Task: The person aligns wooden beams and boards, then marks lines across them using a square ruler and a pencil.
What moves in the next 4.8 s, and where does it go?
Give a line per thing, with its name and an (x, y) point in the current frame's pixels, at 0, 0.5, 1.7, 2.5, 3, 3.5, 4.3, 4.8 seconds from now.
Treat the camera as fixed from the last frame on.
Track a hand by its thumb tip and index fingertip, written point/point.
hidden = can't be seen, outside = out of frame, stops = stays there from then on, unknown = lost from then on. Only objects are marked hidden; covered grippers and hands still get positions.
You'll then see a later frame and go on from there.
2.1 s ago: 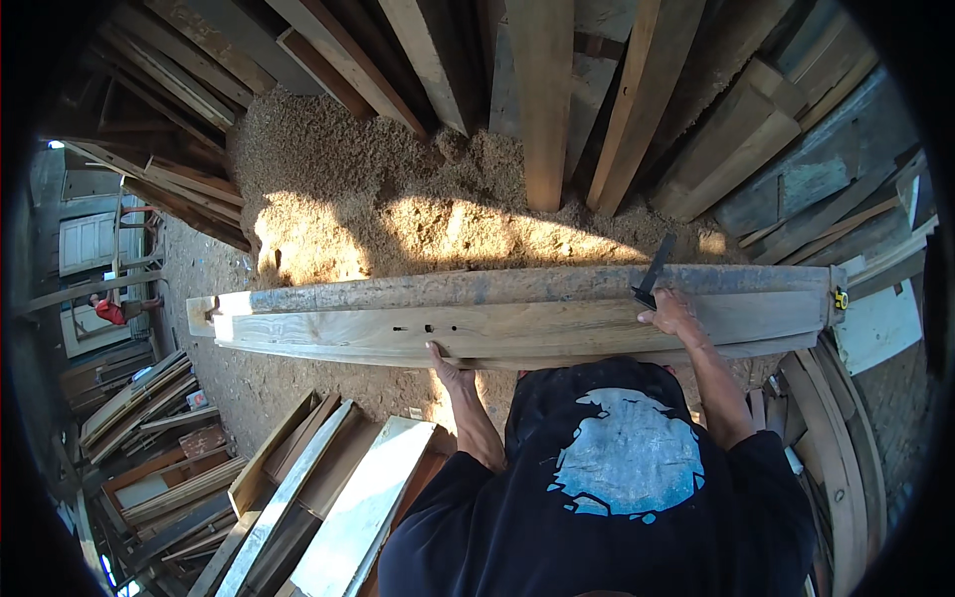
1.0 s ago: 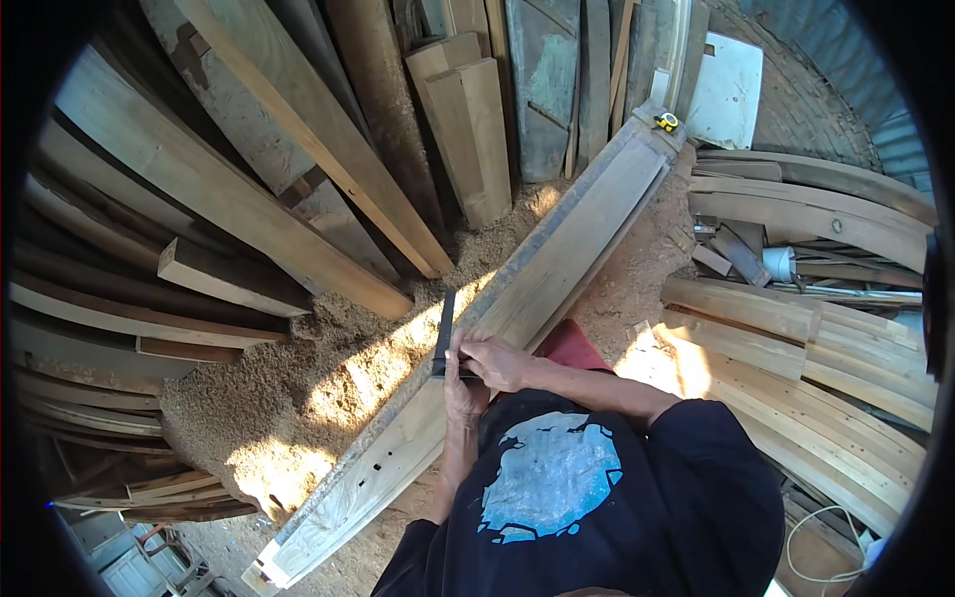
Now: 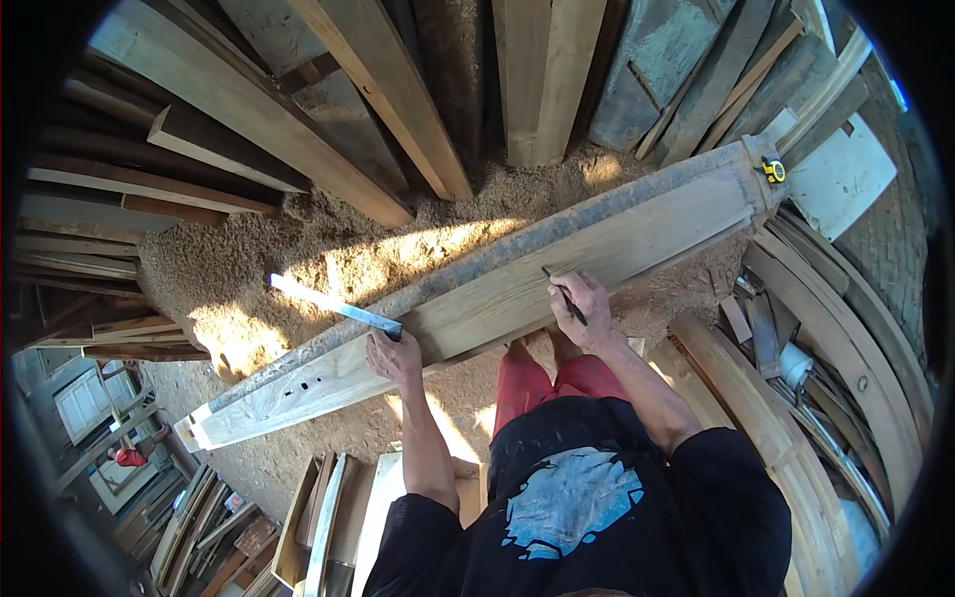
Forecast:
metal try square with black handle: (346, 310) (350, 307) (336, 317) (336, 314) (590, 215) (686, 211) (691, 181) (696, 181)
black pencil: (567, 298) (573, 328) (620, 282) (591, 283) (619, 266) (702, 265) (707, 236) (714, 238)
left hand: (392, 330)/(372, 327) (397, 329)/(372, 325) (389, 329)/(365, 325) (377, 328)/(355, 326) (597, 285)/(599, 267) (675, 277)/(680, 234) (694, 247)/(714, 205) (700, 244)/(719, 207)
right hand: (552, 299)/(552, 288) (559, 318)/(556, 312) (610, 272)/(610, 258) (582, 278)/(580, 267) (605, 264)/(603, 260) (693, 268)/(692, 267) (699, 230)/(696, 231) (705, 230)/(702, 233)

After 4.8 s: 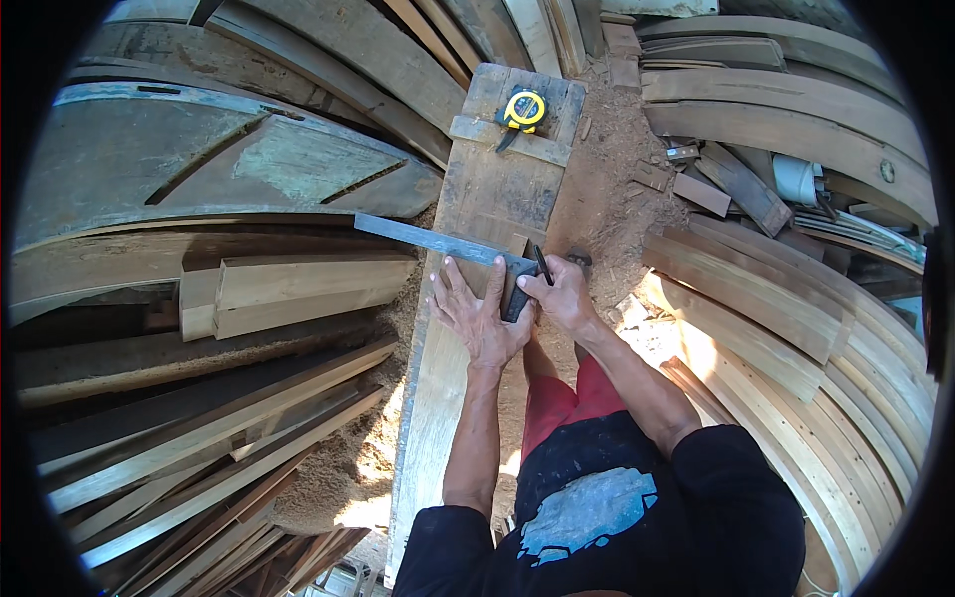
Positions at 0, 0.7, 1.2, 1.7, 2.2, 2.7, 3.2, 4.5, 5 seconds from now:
metal try square with black handle: (463, 249) (465, 248) (462, 248) (461, 245) (461, 246) (461, 247) (462, 246) (458, 265) (457, 274)
black pencil: (543, 266) (544, 266) (564, 251) (553, 258) (557, 252) (556, 252) (569, 259) (544, 283) (535, 295)
right hand: (520, 279)/(525, 277) (519, 281)/(521, 274) (546, 255)/(544, 255) (539, 262)/(533, 248) (547, 257)/(541, 243) (547, 257)/(540, 244) (550, 260)/(547, 252) (537, 291)/(540, 287) (520, 300)/(522, 304)

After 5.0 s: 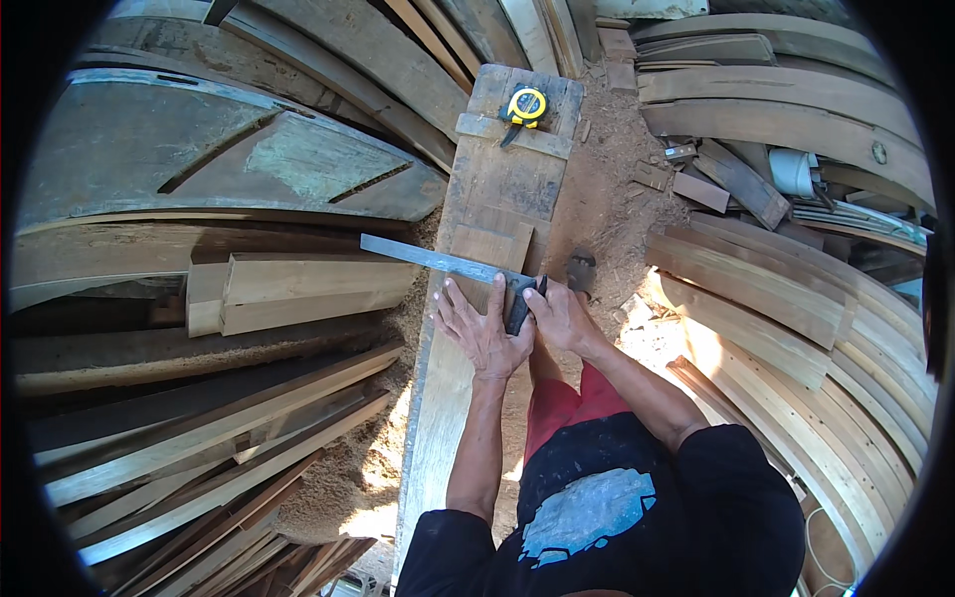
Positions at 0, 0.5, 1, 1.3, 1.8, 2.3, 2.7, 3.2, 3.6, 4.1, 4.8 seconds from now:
metal try square with black handle: (464, 267) (465, 245) (469, 237) (468, 239) (468, 239) (468, 239) (469, 239) (469, 239) (469, 240) (466, 253) (465, 261)
black pencil: (542, 287) (584, 248) (581, 239) (581, 239) (579, 239) (567, 243) (566, 242) (557, 240) (573, 240) (544, 285) (543, 281)
right hand: (527, 291)/(529, 297) (561, 244)/(561, 245) (570, 237)/(562, 230) (571, 236)/(564, 230) (568, 238)/(560, 231) (553, 245)/(548, 236) (548, 244)/(547, 242) (544, 242)/(539, 237) (557, 245)/(561, 242) (533, 290)/(533, 291) (530, 288)/(526, 294)

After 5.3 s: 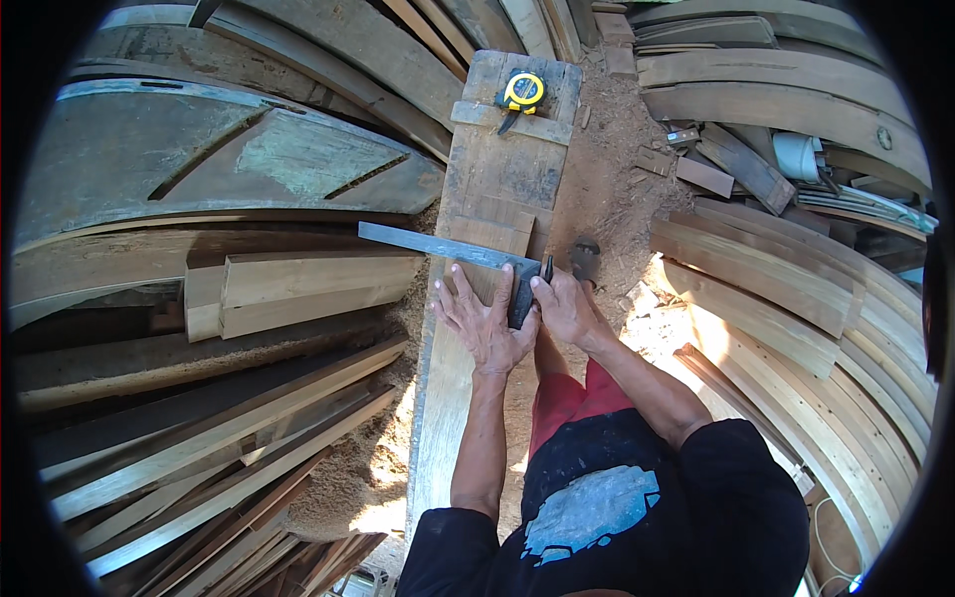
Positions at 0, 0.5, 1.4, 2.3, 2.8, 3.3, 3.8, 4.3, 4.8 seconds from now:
metal try square with black handle: (466, 252) (463, 249) (457, 245) (464, 250) (580, 207) (496, 312) (548, 261) (458, 334) (455, 320)
black pencil: (548, 270) (528, 244) (492, 234) (549, 264) (633, 253) (563, 327) (605, 300) (527, 343) (524, 337)
left hand: (531, 310)/(510, 264) (535, 310)/(513, 265) (537, 308)/(515, 263) (535, 308)/(513, 265) (504, 345)/(454, 315) (496, 355)/(442, 332) (495, 360)/(439, 337) (515, 372)/(458, 342) (512, 369)/(492, 333)
right hand: (533, 278)/(531, 285) (521, 247)/(512, 237) (486, 244)/(477, 236) (543, 272)/(549, 270) (611, 247)/(610, 261) (547, 340)/(548, 340) (582, 307)/(580, 311) (511, 354)/(518, 357) (505, 346)/(502, 345)

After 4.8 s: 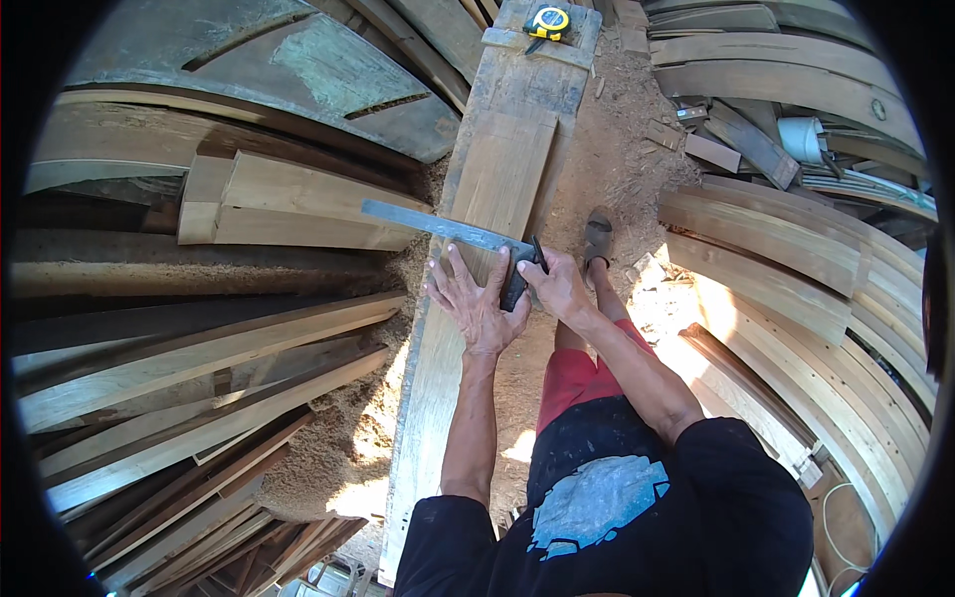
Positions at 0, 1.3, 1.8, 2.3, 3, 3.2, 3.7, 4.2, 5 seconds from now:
black pencil: (540, 257) (581, 219) (490, 216) (556, 245) (494, 228) (509, 228) (557, 246) (540, 266) (543, 259)
right hand: (519, 265)/(515, 266) (558, 223)/(559, 224) (481, 224)/(476, 210) (548, 247)/(547, 243) (492, 234)/(479, 220) (503, 235)/(489, 224) (545, 253)/(553, 256) (523, 269)/(522, 285) (526, 266)/(525, 281)

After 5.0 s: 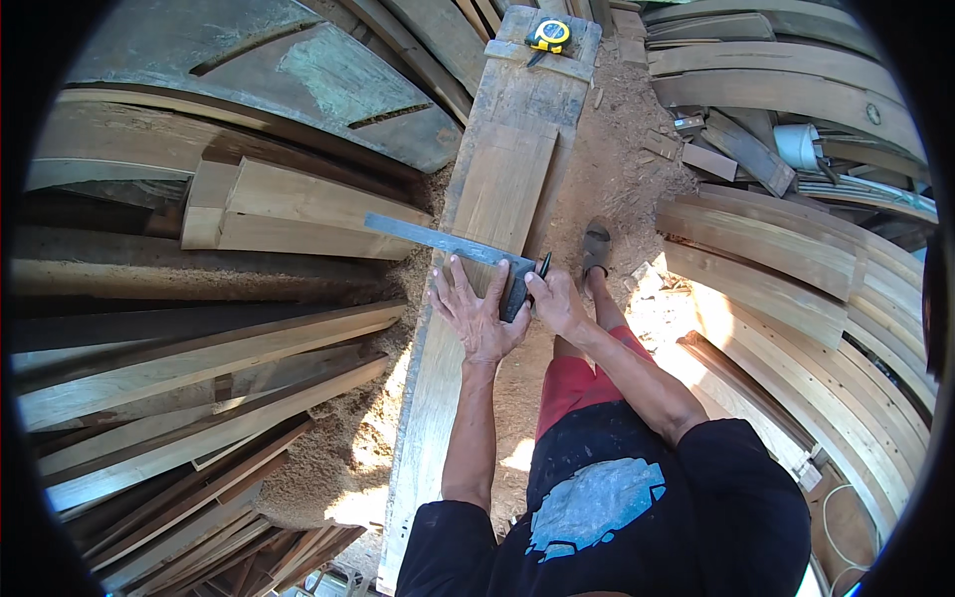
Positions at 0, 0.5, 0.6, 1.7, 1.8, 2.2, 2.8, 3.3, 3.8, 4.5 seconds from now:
metal try square with black handle: (464, 248) (462, 248) (462, 248) (464, 243) (465, 244) (465, 243) (464, 241) (460, 238) (466, 239) (609, 178)
black pencil: (543, 269) (553, 261) (576, 247) (572, 239) (578, 235) (579, 235) (558, 239) (488, 230) (552, 250) (663, 232)
right hand: (526, 275)/(525, 290) (540, 262)/(540, 269) (556, 246)/(553, 244) (556, 244)/(555, 243) (564, 236)/(562, 235) (564, 234)/(563, 234) (547, 240)/(543, 235) (481, 238)/(469, 231) (545, 257)/(547, 249) (646, 223)/(636, 232)

